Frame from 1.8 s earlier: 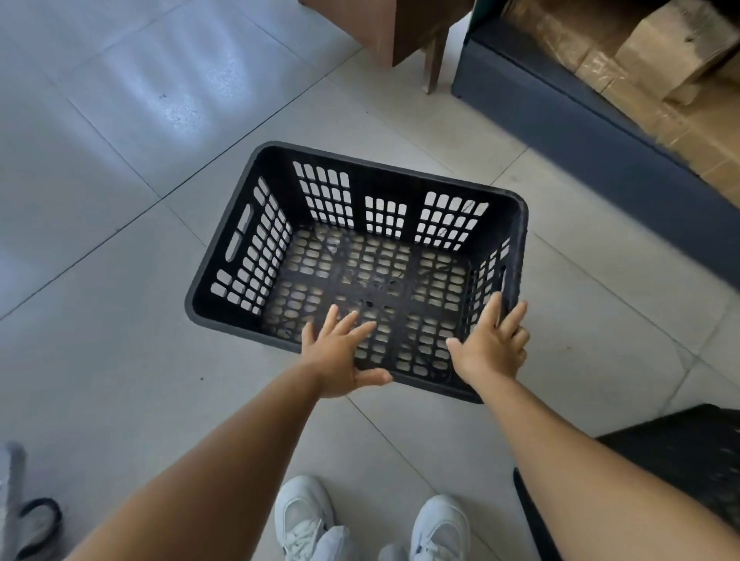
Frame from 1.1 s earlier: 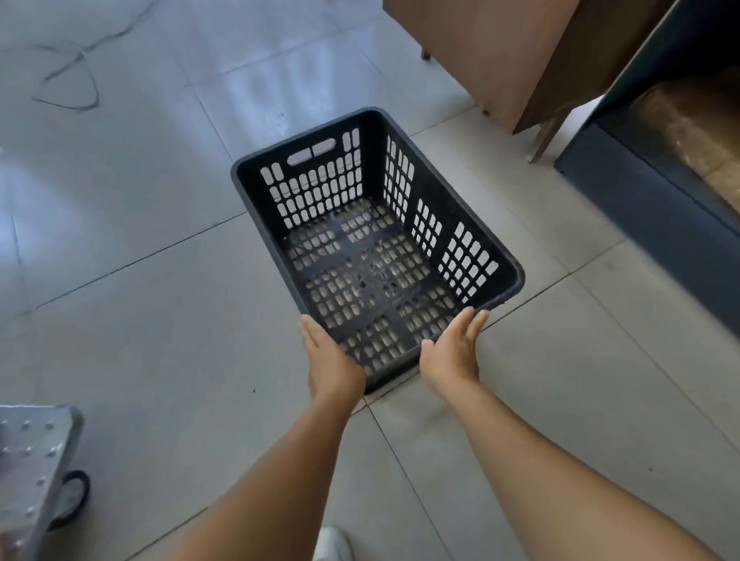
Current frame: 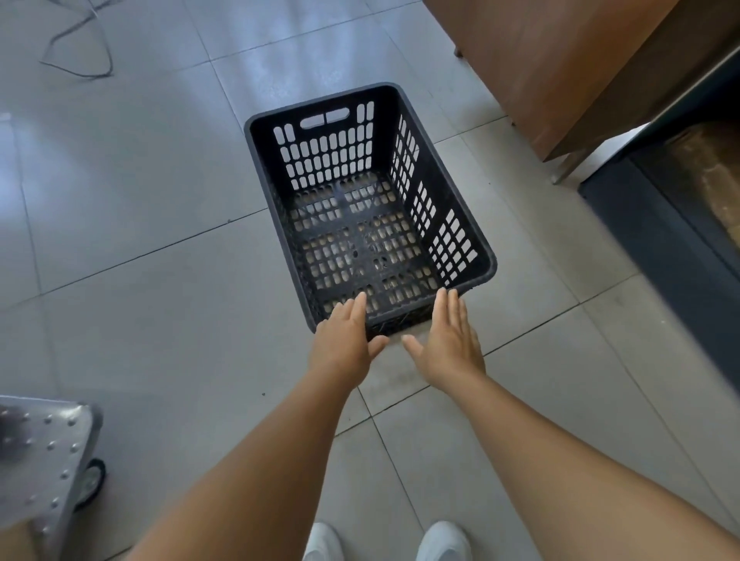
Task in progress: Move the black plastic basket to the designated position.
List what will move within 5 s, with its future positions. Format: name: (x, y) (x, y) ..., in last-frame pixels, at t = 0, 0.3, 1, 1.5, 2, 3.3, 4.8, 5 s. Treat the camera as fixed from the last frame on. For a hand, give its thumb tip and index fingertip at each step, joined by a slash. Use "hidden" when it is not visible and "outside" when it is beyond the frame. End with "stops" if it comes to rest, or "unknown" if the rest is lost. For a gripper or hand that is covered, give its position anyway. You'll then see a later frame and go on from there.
black plastic basket: (364, 216) (345, 218) stops
black plastic basket: outside outside outside outside outside outside (478, 509) (415, 444)
left hand: (384, 333)/(359, 288) (447, 353)/(403, 273) unknown
right hand: (406, 330)/(448, 284) (479, 357)/(552, 307) unknown

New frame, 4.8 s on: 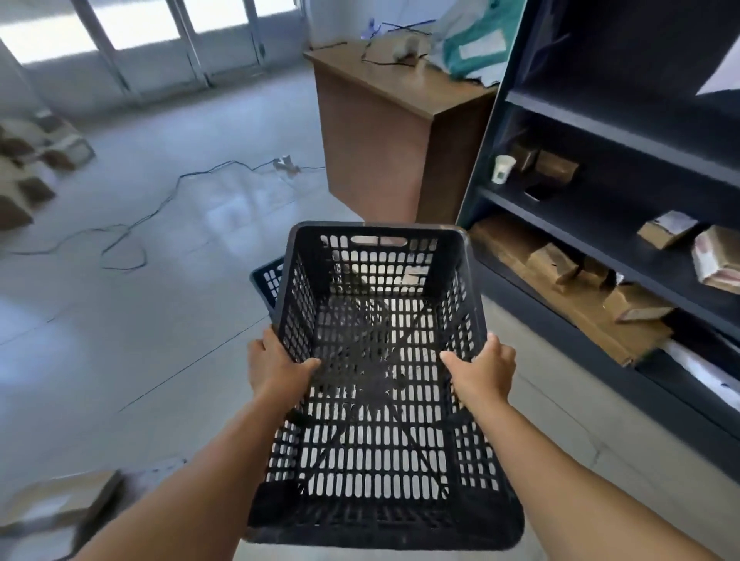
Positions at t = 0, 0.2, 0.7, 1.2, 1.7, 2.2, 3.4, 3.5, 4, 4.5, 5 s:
black plastic basket: (377, 382) (339, 360) (315, 289) (314, 253) (312, 254) (310, 248) (309, 245) (309, 245) (311, 245) stops
left hand: (318, 358)/(281, 332) (276, 339)/(240, 320) (261, 283)/(228, 277) (274, 257)/(240, 254) (277, 257)/(244, 255) (282, 284)/(261, 278) (276, 302)/(277, 288) (277, 303)/(277, 289) (313, 293)/(290, 288) (329, 306)/(330, 312) (335, 305)/(321, 289)
right hand: (446, 350)/(492, 331) (402, 324)/(444, 304) (358, 256)/(385, 239) (341, 222)/(357, 206) (337, 227)/(352, 212) (355, 248)/(367, 225) (383, 246)/(377, 235) (384, 247)/(378, 235) (363, 264)/(374, 244) (375, 276)/(373, 279) (369, 283)/(371, 277)

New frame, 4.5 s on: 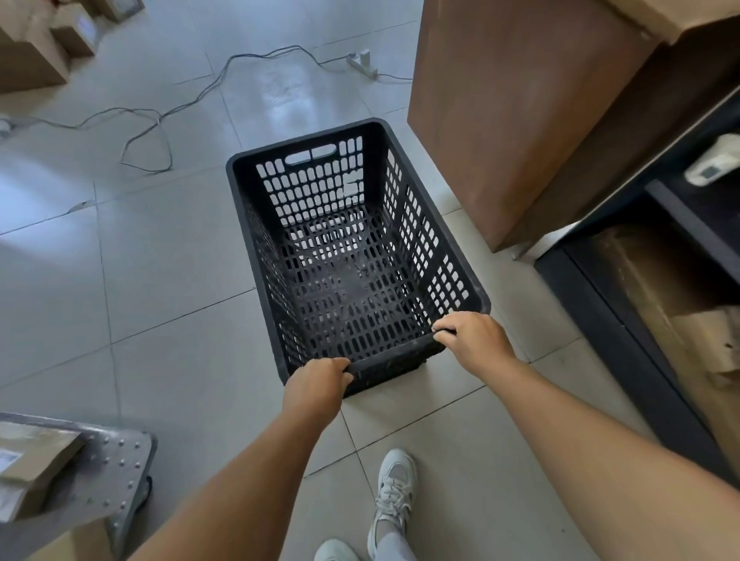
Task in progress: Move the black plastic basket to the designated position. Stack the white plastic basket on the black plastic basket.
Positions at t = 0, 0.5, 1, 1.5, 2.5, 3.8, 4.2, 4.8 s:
left hand: (347, 366)/(348, 371) (357, 370)/(343, 327) (403, 373)/(371, 300) outside unknown
right hand: (437, 330)/(432, 328) (424, 340)/(430, 321) (434, 359)/(492, 306) outside unknown

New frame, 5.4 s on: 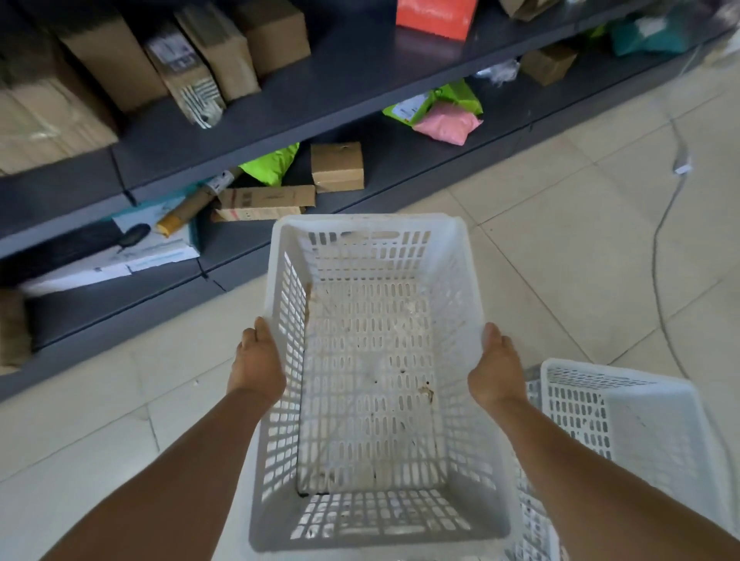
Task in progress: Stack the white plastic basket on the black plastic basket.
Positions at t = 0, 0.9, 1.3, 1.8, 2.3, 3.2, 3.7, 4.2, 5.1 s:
white plastic basket: (376, 382) (101, 525) outside outside hidden hidden hidden hidden hidden
left hand: (267, 366)/(254, 318) outside unknown
right hand: (486, 369)/(492, 325) (114, 410)/(54, 354) outside unknown

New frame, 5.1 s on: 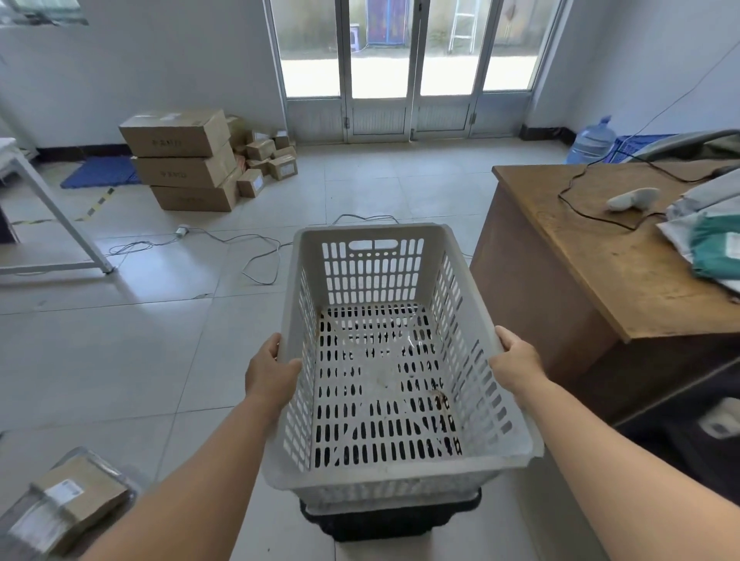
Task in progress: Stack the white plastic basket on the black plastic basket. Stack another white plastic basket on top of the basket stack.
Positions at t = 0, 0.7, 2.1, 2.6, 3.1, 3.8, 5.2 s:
left hand: (299, 363)/(284, 336) (277, 425)/(267, 377) (291, 426)/(267, 384) (304, 424)/(268, 386) (356, 458)/(307, 387) outside unknown
right hand: (502, 364)/(497, 326) (521, 425)/(519, 378) (522, 430)/(525, 382) (514, 415)/(523, 382) (477, 461)/(518, 433) unknown

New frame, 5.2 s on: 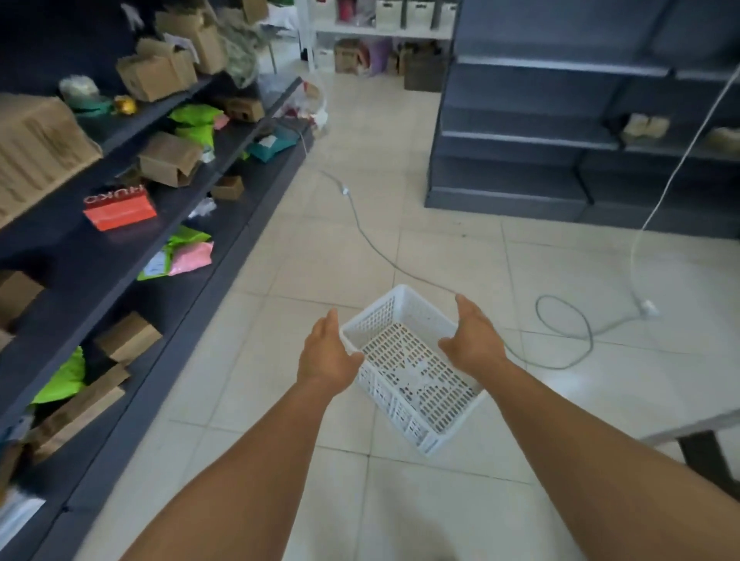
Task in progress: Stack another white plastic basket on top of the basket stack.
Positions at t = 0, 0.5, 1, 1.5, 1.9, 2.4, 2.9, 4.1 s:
white plastic basket: (413, 368) (413, 368) (413, 368) (417, 368) (415, 372) (393, 372) (328, 401) hidden
left hand: (360, 349)/(327, 306) (404, 331)/(373, 307) (408, 368)/(380, 351) (404, 399)/(378, 382) (395, 402)/(371, 384) (368, 407)/(344, 392) (320, 496)/(276, 491) unknown
right hand: (445, 340)/(460, 293) (477, 312)/(482, 280) (466, 331)/(457, 308) (464, 346)/(461, 326) (467, 351)/(459, 331) (448, 326)/(435, 311) (392, 312)/(373, 302) unknown

